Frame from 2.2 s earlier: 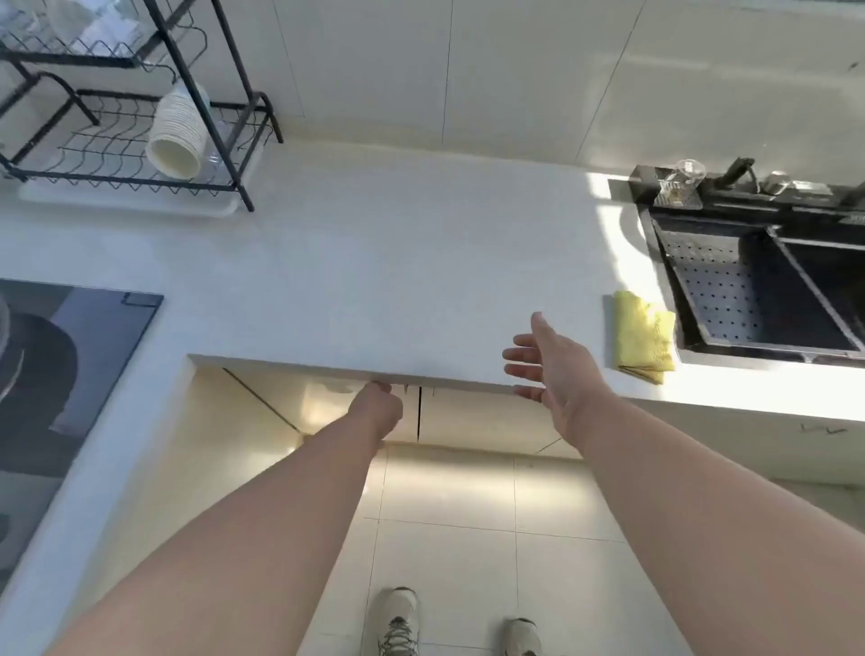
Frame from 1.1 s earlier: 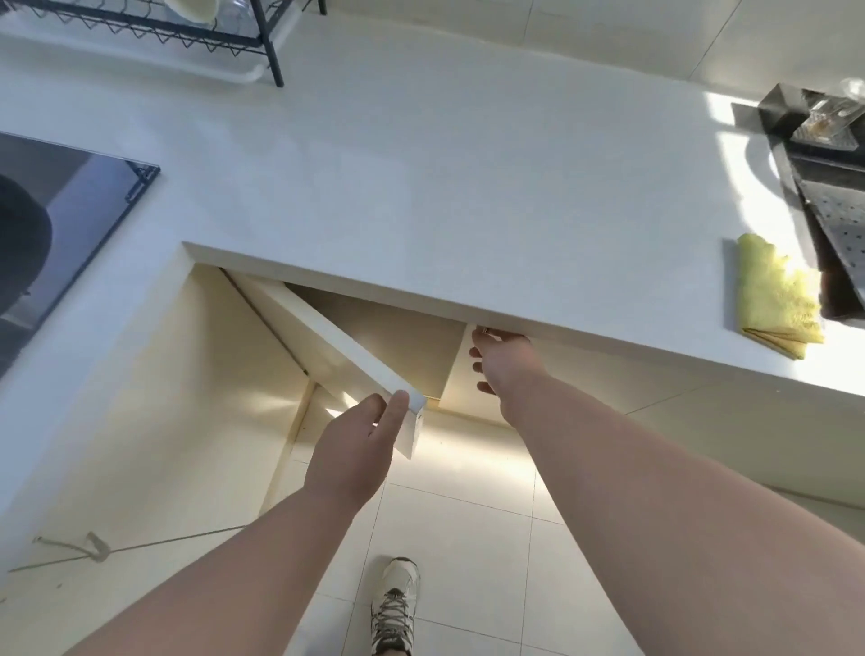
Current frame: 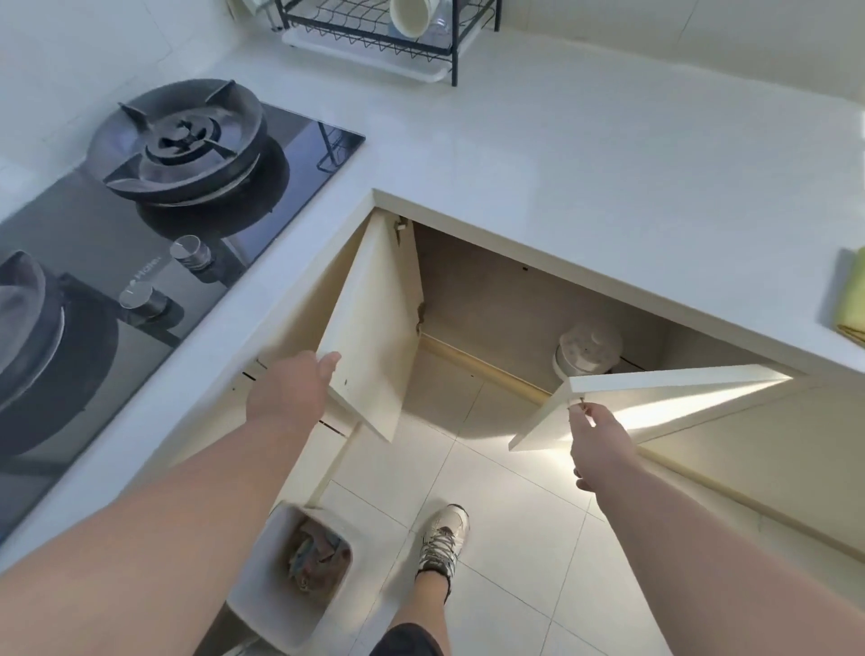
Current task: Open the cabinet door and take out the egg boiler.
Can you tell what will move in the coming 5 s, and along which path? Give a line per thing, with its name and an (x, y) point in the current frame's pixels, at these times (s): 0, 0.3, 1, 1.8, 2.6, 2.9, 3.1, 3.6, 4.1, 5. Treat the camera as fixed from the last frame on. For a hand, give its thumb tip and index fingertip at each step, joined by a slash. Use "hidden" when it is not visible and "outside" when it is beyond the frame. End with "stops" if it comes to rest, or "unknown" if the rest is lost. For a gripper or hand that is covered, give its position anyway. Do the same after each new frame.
cream cabinet door: (374, 322) (380, 325) (387, 238) stops
cream cabinet door: (642, 403) (649, 420) (704, 485) (730, 462) stops
black plug with cord: hidden (609, 376) (609, 376) (609, 376) (609, 376) (605, 377) (607, 374) (641, 373) (630, 362) (630, 381)
left hand: (328, 350)/(311, 382) (332, 364)/(321, 346) (538, 469)/(520, 439) (585, 407)/(561, 433) (551, 364)/(543, 374) (538, 350)/(531, 353) (534, 354)/(531, 359) (536, 344)/(535, 348) (548, 335)/(548, 341) (568, 343)/(572, 351)
right hand: (578, 408)/(574, 410) (598, 472)/(588, 456) outside/(799, 646) (725, 466)/(715, 463) (607, 403)/(597, 409) (598, 400)/(592, 405) (599, 394)/(600, 398) (626, 384)/(624, 388) (629, 375)/(620, 380) (618, 359)/(600, 366)

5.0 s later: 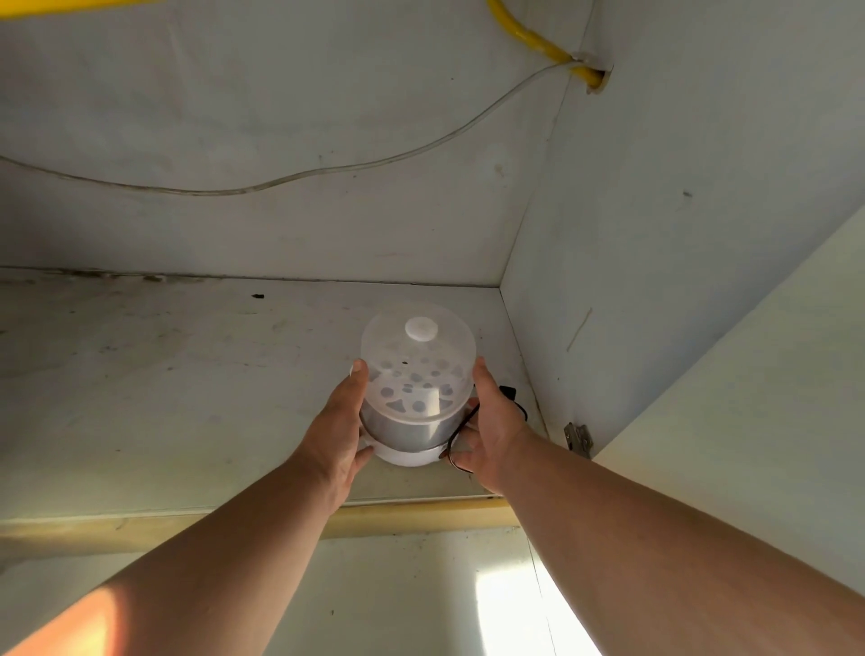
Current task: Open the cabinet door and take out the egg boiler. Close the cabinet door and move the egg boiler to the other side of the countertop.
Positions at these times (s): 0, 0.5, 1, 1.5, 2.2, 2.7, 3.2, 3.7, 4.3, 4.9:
white egg boiler: (415, 403) (384, 443) hidden hidden hidden hidden hidden hidden hidden hidden
clear domed lid: (419, 349) (384, 360) hidden hidden hidden hidden hidden hidden hidden hidden
black plug with cord: (508, 394) (517, 418) hidden hidden hidden hidden hidden hidden hidden hidden
left hand: (363, 367)/(380, 380) (293, 393)/(321, 401) unknown
right hand: (470, 358)/(445, 392) (464, 365)/(434, 409) unknown

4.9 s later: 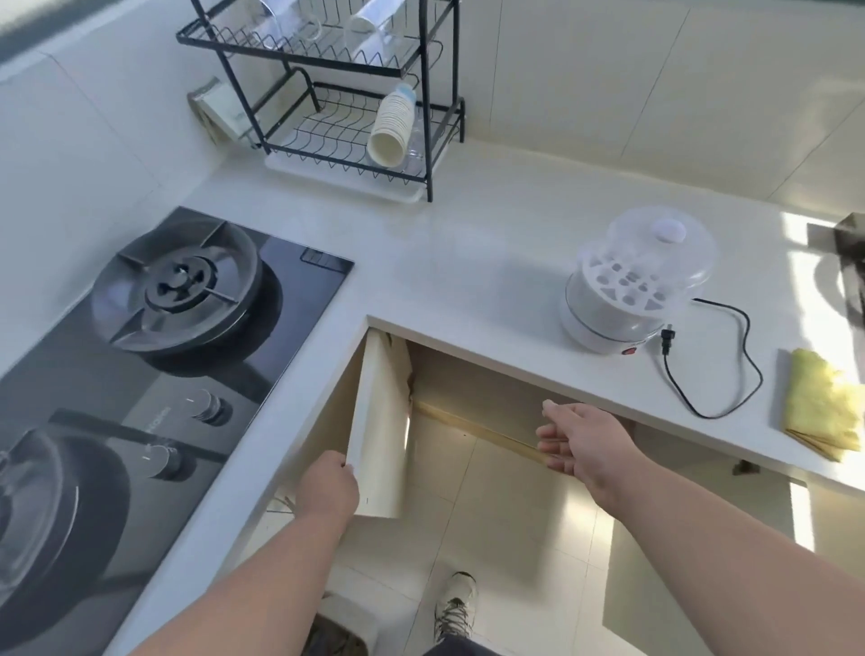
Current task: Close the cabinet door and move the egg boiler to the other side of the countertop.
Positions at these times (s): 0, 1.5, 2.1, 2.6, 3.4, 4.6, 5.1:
cream cabinet door: (383, 426) (471, 385) (498, 385) stops
cream cabinet door: (696, 548) (696, 548) (734, 579) (697, 564) (595, 441) (610, 441) (610, 441)
left hand: (342, 468)/(345, 467) (534, 397)/(526, 412) (552, 401)/(538, 417) (525, 399)/(514, 413) (500, 394)/(495, 414) (542, 284)/(537, 311) (527, 273)/(521, 297)
right hand: (544, 403)/(542, 419) (786, 509)/(769, 518) (796, 573)/(820, 570) (739, 587)/(741, 601) (630, 420)/(628, 435) (716, 370)/(714, 384) (665, 349)/(690, 357)

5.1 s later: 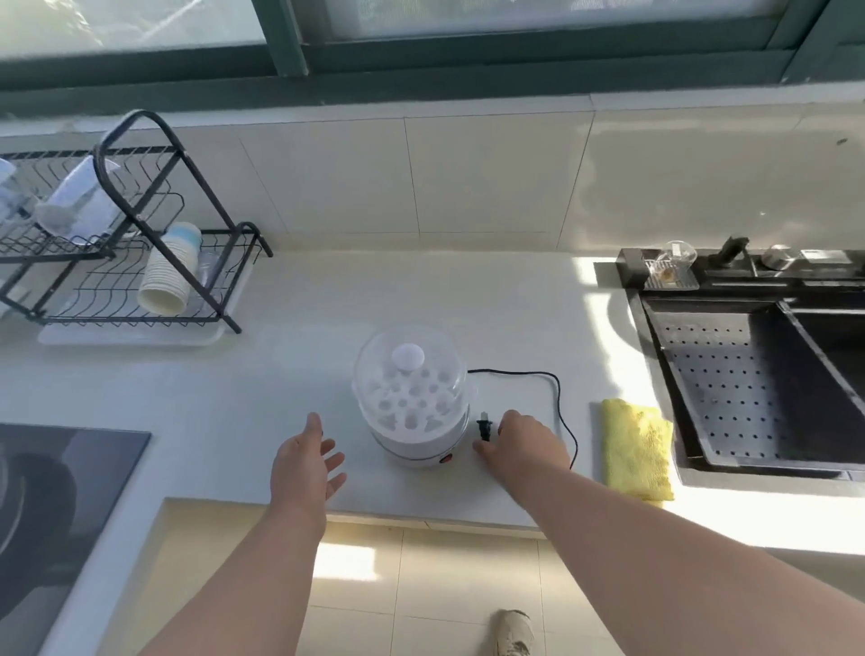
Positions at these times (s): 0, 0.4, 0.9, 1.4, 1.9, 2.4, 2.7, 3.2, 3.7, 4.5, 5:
white egg boiler: (416, 410) (416, 410) (415, 408) (423, 403) (585, 380) outside outside outside hidden hidden outside
clear domed lid: (409, 373) (409, 373) (409, 373) (416, 367) (620, 323) outside outside hidden hidden hidden hidden
black plug with cord: (485, 427) (520, 378) (496, 380) (498, 382) (718, 380) outside outside hidden hidden hidden hidden
left hand: (311, 415)/(324, 433) (315, 405)/(327, 423) (354, 379)/(377, 395) (373, 370)/(390, 382) (536, 314)/(548, 341) outside outside unknown
right hand: (483, 441)/(506, 444) (511, 389)/(513, 406) (482, 388)/(478, 395) (469, 389)/(461, 395) (666, 395)/(645, 389) outside outside unknown

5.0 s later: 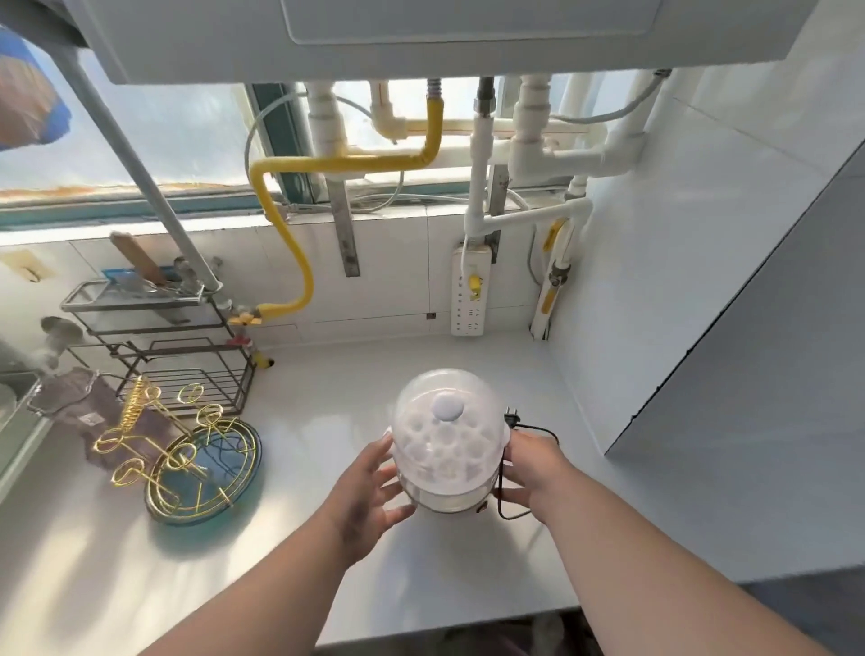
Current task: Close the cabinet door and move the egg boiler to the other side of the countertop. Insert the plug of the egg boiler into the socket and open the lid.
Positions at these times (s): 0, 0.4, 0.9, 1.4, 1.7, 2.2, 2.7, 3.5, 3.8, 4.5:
black plug with cord: (511, 419) (506, 423) (512, 422) (532, 397) (523, 355) (500, 328) (481, 321) (483, 312) stops
left hand: (398, 436)/(410, 442) (402, 442)/(418, 453) (401, 437)/(418, 445) (368, 397)/(386, 419) (398, 358)/(389, 361) (439, 292)/(434, 247) (454, 274)/(450, 247) stops
right hand: (484, 431)/(479, 437) (483, 436)/(481, 449) (487, 437)/(489, 447) (518, 407)/(512, 417) (514, 366)/(523, 386) (499, 337)/(501, 357) (480, 324)/(483, 338) (483, 315)/(488, 325) (483, 318)/(488, 329) (483, 323)/(483, 329)

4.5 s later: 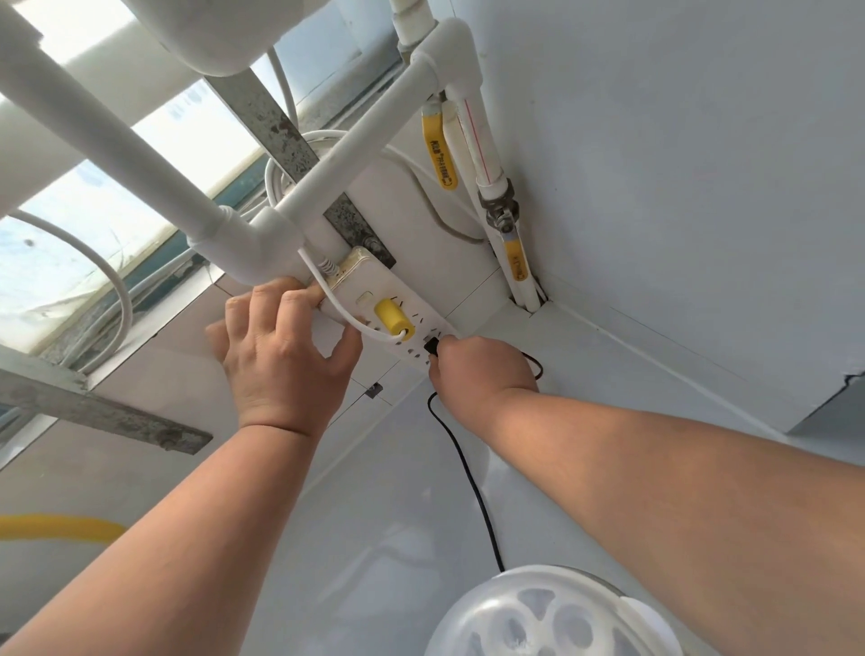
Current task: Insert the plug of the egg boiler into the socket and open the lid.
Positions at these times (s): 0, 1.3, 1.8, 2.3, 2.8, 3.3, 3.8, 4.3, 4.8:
clear domed lid: (534, 628) (534, 628) (534, 628) (534, 628) (534, 628) (534, 628) (527, 623) (527, 610) outside
black plug with cord: (432, 346) (423, 340) (431, 351) (420, 376) stops
left hand: (343, 320)/(311, 304) (348, 323)/(312, 304) (341, 366)/(309, 289) (305, 505)/(263, 466) outside outside outside outside outside
right hand: (449, 352)/(454, 357) (448, 345)/(445, 350) (428, 376)/(458, 355) (522, 422)/(527, 417) outside/(855, 655) outside outside outside outside

